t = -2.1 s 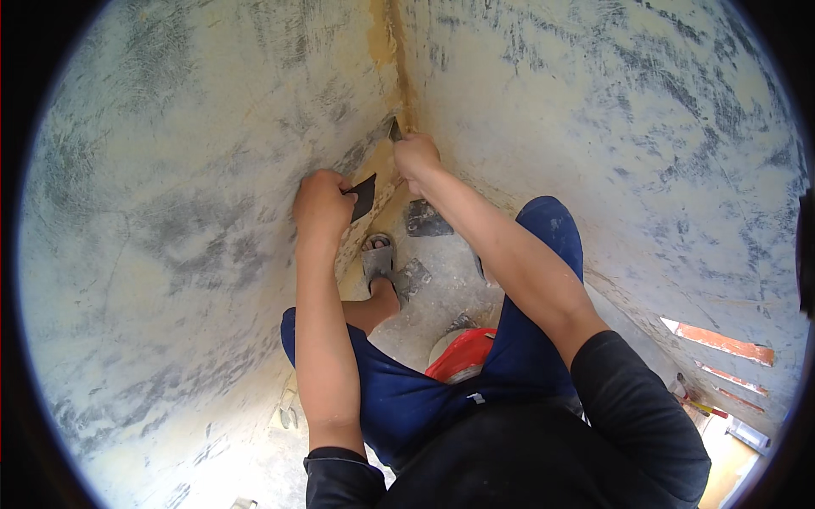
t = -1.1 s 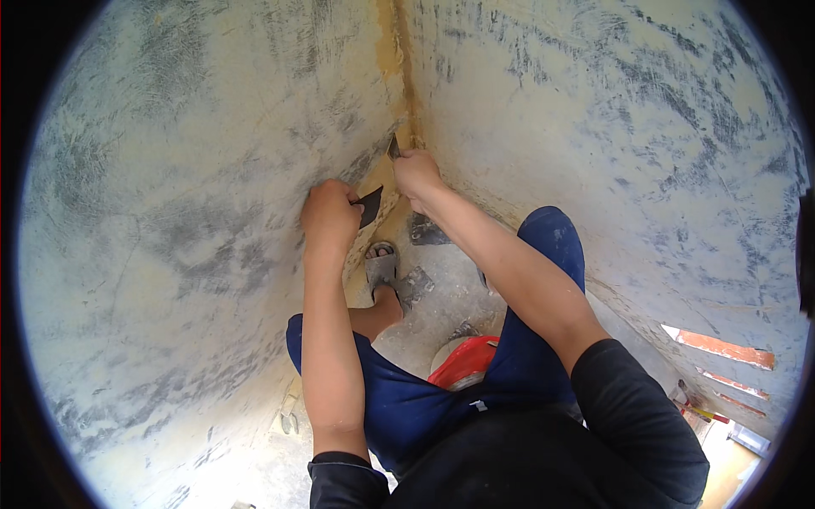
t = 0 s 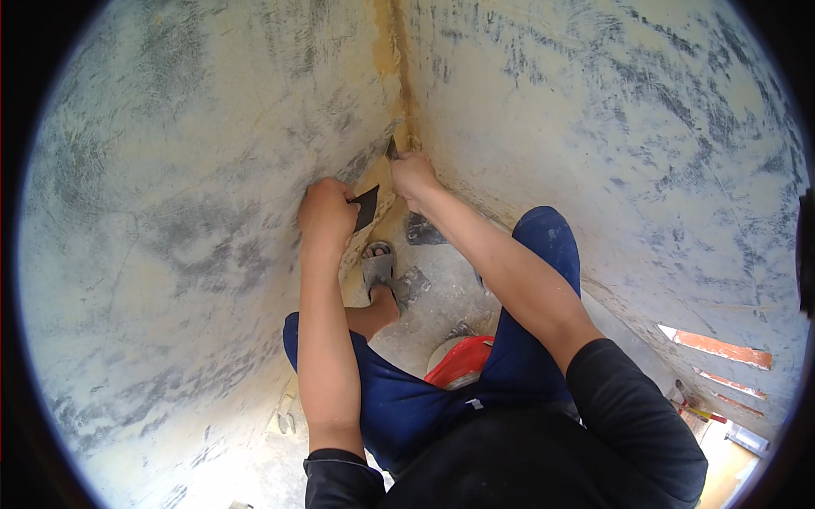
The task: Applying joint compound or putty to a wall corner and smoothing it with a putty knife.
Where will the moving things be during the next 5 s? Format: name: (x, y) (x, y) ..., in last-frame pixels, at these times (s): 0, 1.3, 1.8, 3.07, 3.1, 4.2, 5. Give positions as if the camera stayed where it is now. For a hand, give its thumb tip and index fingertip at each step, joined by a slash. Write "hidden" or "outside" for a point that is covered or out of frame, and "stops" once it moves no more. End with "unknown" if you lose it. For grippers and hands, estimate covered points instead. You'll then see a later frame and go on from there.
black rectangular scraper blade: (365, 209) (365, 208) (361, 182) (365, 173) (357, 178) hidden (352, 200)
left hand: (354, 208)/(345, 199) (353, 205)/(344, 195) (343, 178)/(334, 167) stops
right hand: (391, 164)/(385, 164) (388, 160)/(377, 165) (400, 168)/(394, 180) (388, 166)/(382, 158) (389, 166)/(381, 159) (393, 170)/(390, 160) (385, 175)/(387, 168)

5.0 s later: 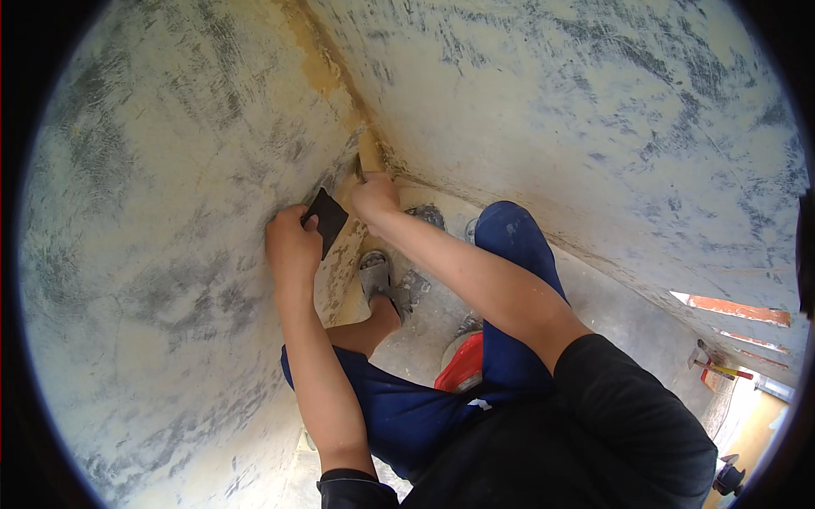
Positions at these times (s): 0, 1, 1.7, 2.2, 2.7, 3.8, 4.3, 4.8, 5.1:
narrow metal putty knife: (360, 174) (364, 168) (365, 163) (367, 160) stops
right hand: (359, 188)/(361, 178) (366, 181)/(368, 170) (367, 176)/(365, 172) (371, 174)/(366, 170) (369, 176)/(365, 173) (369, 170)/(368, 167) stops

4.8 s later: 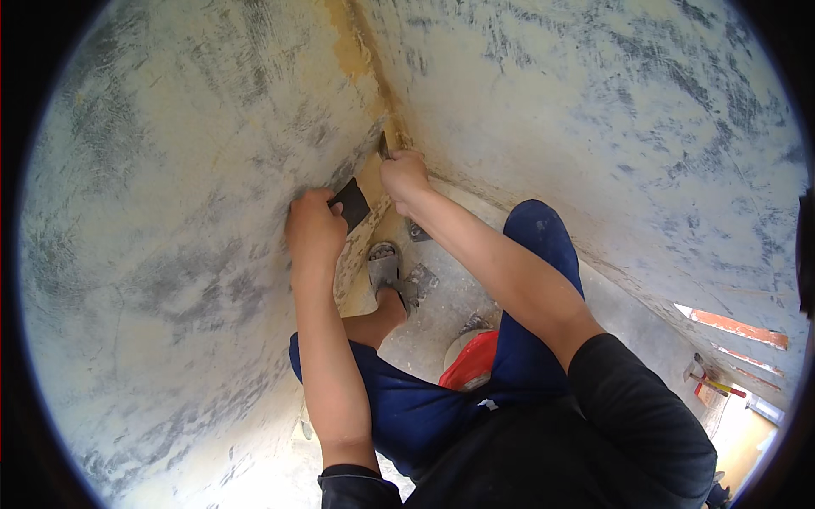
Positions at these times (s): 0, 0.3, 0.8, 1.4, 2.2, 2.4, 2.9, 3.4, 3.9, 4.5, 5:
narrow metal putty knife: (385, 151) (389, 147) (387, 143) (386, 148) (389, 141) (390, 140) (386, 141) (391, 135) (390, 138) (392, 139) (392, 132)
right hand: (387, 163)/(383, 160) (389, 159)/(383, 158) (385, 159)/(386, 137) (387, 163)/(377, 150) (388, 160)/(382, 141) (388, 157)/(377, 146) (386, 158)/(380, 143) (388, 154)/(379, 143) (389, 154)/(378, 147) (390, 159)/(381, 151) (384, 161)/(382, 142)

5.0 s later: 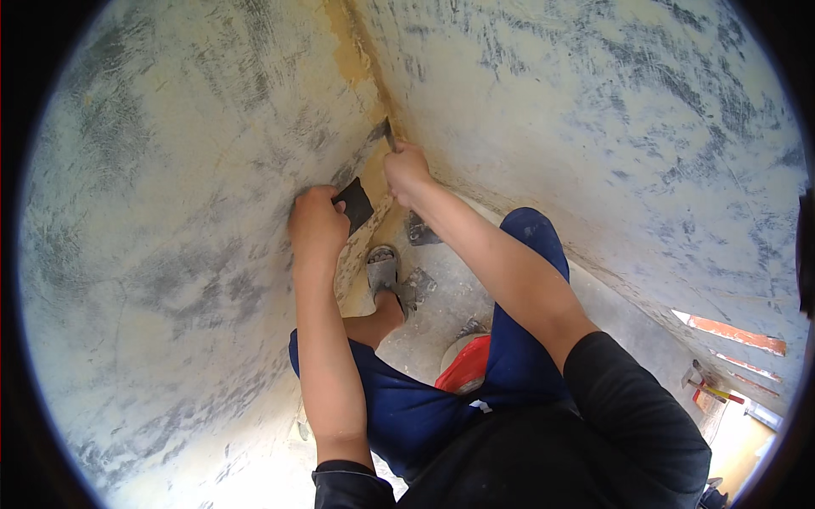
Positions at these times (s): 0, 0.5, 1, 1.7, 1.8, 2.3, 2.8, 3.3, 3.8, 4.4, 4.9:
black rectangular scraper blade: (354, 205) (353, 213) (351, 215) (351, 216) (354, 216) (354, 217) (352, 218) (353, 215) (356, 219) (359, 223) (358, 241)
narrow metal putty knife: (391, 139) (374, 155) (376, 156) (383, 142) (381, 149) (377, 153) (382, 144) (385, 137) (378, 145) (377, 150) (378, 169)
right hand: (383, 167)/(381, 148) (373, 185)/(370, 162) (377, 183)/(373, 159) (382, 166)/(382, 145) (380, 170)/(381, 150) (375, 169)/(378, 144) (376, 168)/(379, 143) (374, 167)/(377, 146) (375, 168)/(375, 144) (380, 169)/(376, 146) (379, 186)/(372, 174)

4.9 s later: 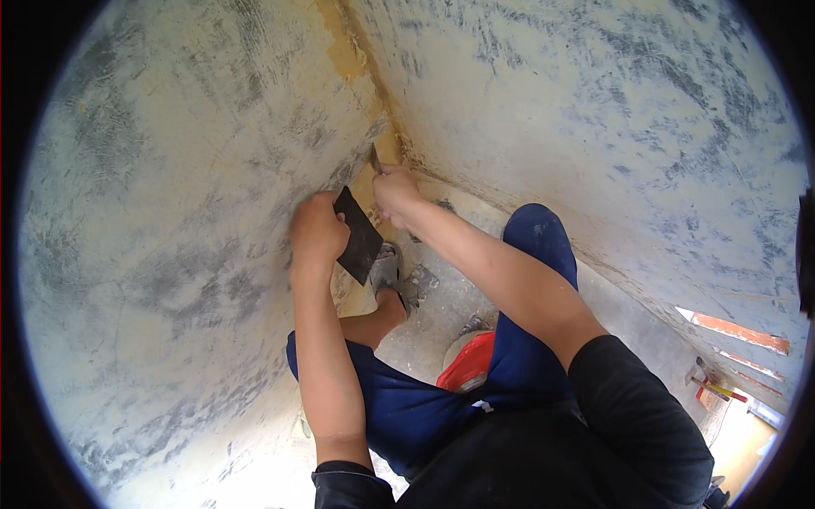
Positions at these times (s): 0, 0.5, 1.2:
black rectangular scraper blade: (357, 237) (342, 261) (355, 290)
narrow metal putty knife: (377, 164) (358, 180) (383, 184)
left hand: (340, 218)/(333, 203) (329, 247)/(321, 232) (329, 265)/(344, 239)
right hand: (378, 182)/(371, 170) (360, 195)/(348, 187) (388, 201)/(390, 204)

